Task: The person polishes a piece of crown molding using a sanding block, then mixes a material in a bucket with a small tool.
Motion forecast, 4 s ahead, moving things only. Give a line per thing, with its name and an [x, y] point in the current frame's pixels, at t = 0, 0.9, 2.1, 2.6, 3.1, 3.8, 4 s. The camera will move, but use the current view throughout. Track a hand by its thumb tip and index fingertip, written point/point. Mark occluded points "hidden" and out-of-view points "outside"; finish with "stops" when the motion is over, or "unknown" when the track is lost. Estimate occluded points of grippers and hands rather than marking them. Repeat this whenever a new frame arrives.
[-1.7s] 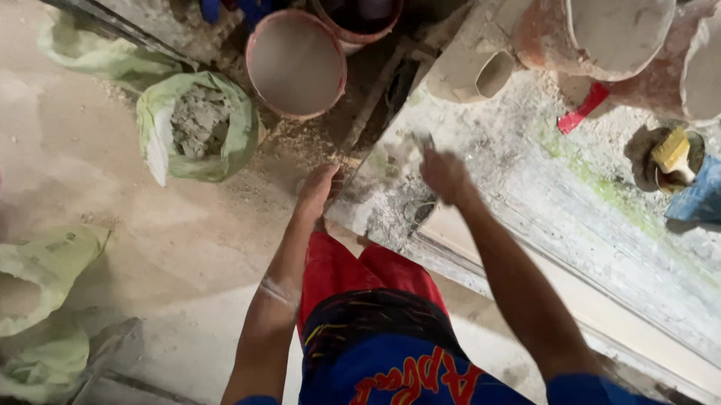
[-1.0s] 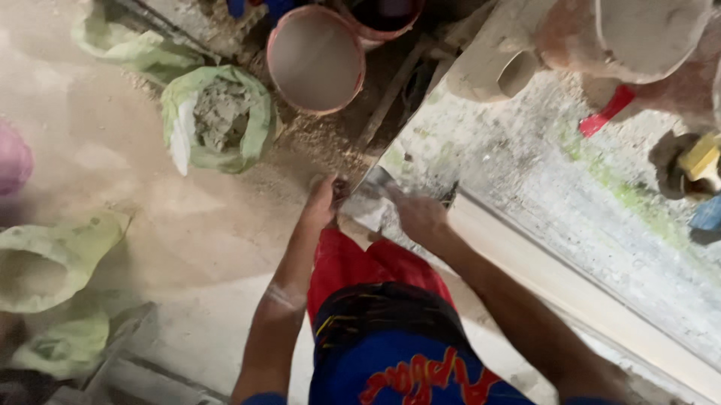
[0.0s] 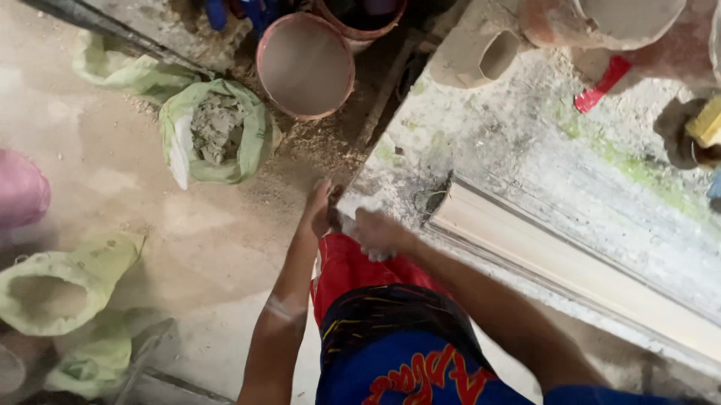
metal putty knife: [360, 231] [457, 205] [534, 260] [641, 298] [665, 311] outside outside
left hand: [332, 185]/[336, 191] [277, 170]/[251, 169] [421, 186]/[410, 162] [592, 262]/[592, 240] [632, 282]/[620, 259] [686, 295]/[679, 277] [712, 305]/[701, 286]
right hand: [351, 234]/[358, 237] [481, 205]/[462, 202] [576, 253]/[577, 255] [676, 296]/[660, 293] [694, 314]/[679, 311] outside outside

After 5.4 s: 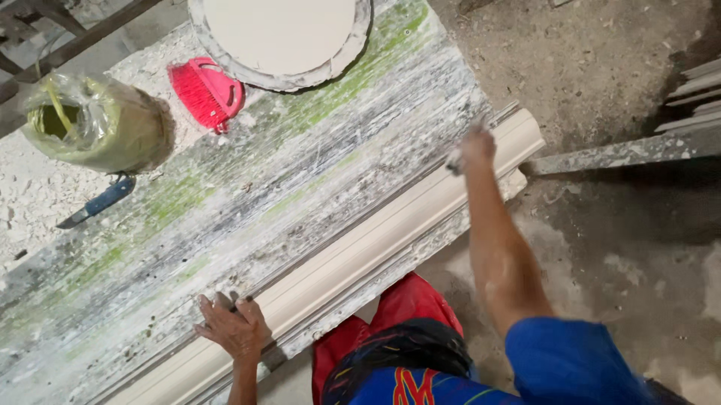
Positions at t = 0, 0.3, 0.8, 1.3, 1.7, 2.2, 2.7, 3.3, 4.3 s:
metal putty knife: [466, 149] [472, 140] [449, 140] [492, 125] [469, 169] [468, 151] [483, 191] [357, 296] [362, 289]
left hand: [242, 307]/[218, 302] [272, 294]/[243, 295] [272, 297]/[245, 295] [273, 297]/[240, 298] [273, 298]/[248, 295] [274, 298]/[251, 296] [272, 298]/[241, 302] [265, 320]/[238, 326] outside
right hand: [475, 134]/[469, 145] [451, 162]/[481, 133] [474, 119]/[455, 134] [506, 109]/[491, 121] [474, 140]/[465, 144] [473, 147]/[477, 154] [516, 186]/[478, 186] [375, 302]/[369, 298] [370, 299]/[365, 289]

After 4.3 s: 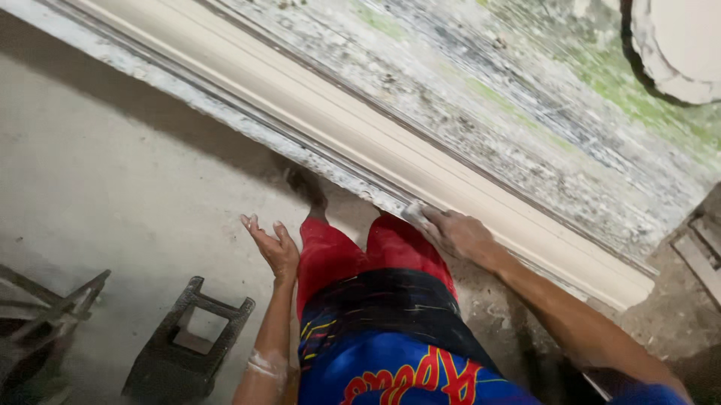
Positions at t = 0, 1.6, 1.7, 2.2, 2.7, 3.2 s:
metal putty knife: [426, 220] outside outside outside outside outside
left hand: [278, 230]/[254, 222] outside outside outside outside outside
right hand: [426, 234]/[422, 221] outside outside outside outside outside

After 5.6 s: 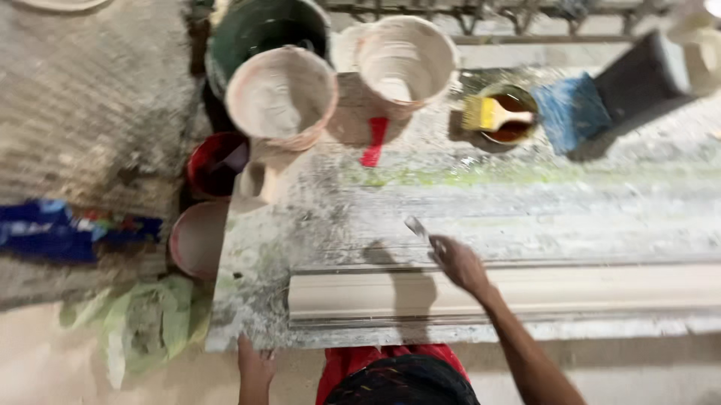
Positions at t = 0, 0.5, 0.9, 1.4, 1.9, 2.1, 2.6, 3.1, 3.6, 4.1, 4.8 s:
metal putty knife: [429, 239] [474, 216] stops
orange plaster-coated bucket: [403, 65] [403, 65] [383, 65] [354, 208] outside outside outside outside outside outside [131, 395]
right hand: [431, 261]/[432, 245] [477, 193]/[485, 202] [418, 75]/[434, 94] [403, 248]/[402, 223] [244, 404]/[271, 375] outside/[204, 396] outside outside outside outside/[355, 403] [123, 391]/outside

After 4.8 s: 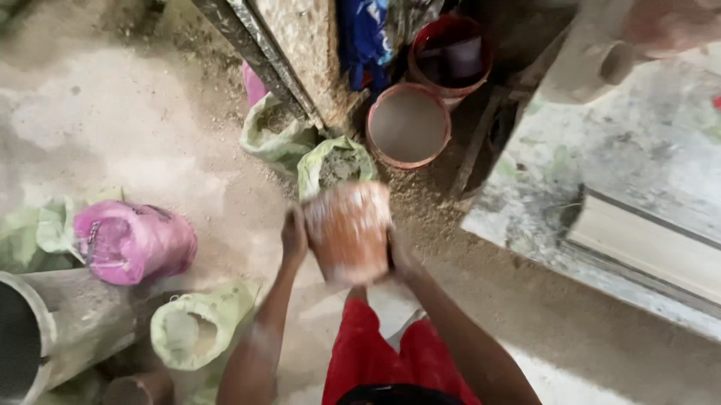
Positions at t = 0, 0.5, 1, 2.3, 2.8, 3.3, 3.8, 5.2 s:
metal putty knife: outside outside outside outside outside outside outside [515, 181]
orange plaster-coated bucket: [349, 232] [360, 229] [389, 174] [544, 161] [545, 161] [501, 164] [591, 180] [536, 199]
left hand: [302, 213]/[310, 213] [316, 216]/[324, 228] [333, 162]/[360, 172] unknown
right hand: [394, 223]/[370, 248] [405, 215]/[411, 224] [383, 194]/[422, 163] [536, 221]/[521, 223] [562, 218]/[544, 219] outside [718, 270]/[720, 265] [514, 200]/[514, 173]

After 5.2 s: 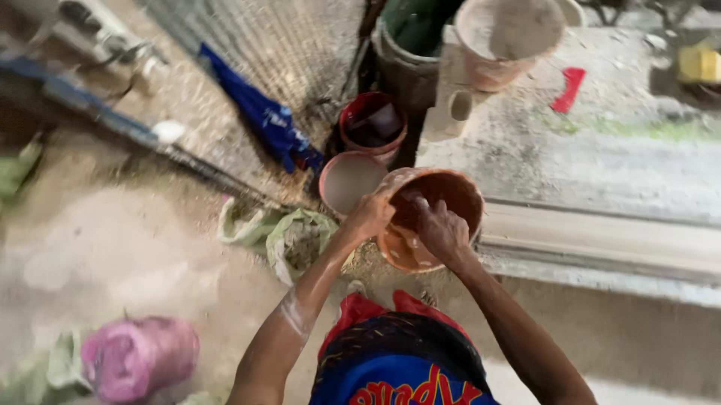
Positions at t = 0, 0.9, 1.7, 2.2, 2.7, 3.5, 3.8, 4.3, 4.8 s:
metal putty knife: [421, 209] [473, 220] [430, 243] [467, 224] [434, 239] [442, 250] [457, 260] [447, 259] [442, 272]
orange plaster-coated bucket: [428, 219] [450, 221] [441, 213] [441, 213] [444, 216] [440, 221] [444, 219] [443, 220] [437, 219]
left hand: [397, 212]/[404, 188] [413, 201]/[446, 198] [475, 212]/[473, 211] [469, 198]/[469, 198] [490, 199]/[472, 205] [481, 201]/[470, 205] [501, 220]/[481, 226] [500, 222]/[482, 223] [473, 223]/[467, 222]
right hand: [423, 224]/[417, 204] [455, 237]/[455, 227] [423, 245]/[428, 245] [462, 227]/[452, 231] [432, 234]/[435, 233] [443, 258]/[446, 271] [455, 276]/[455, 256] [437, 267]/[443, 256] [436, 277]/[438, 281]

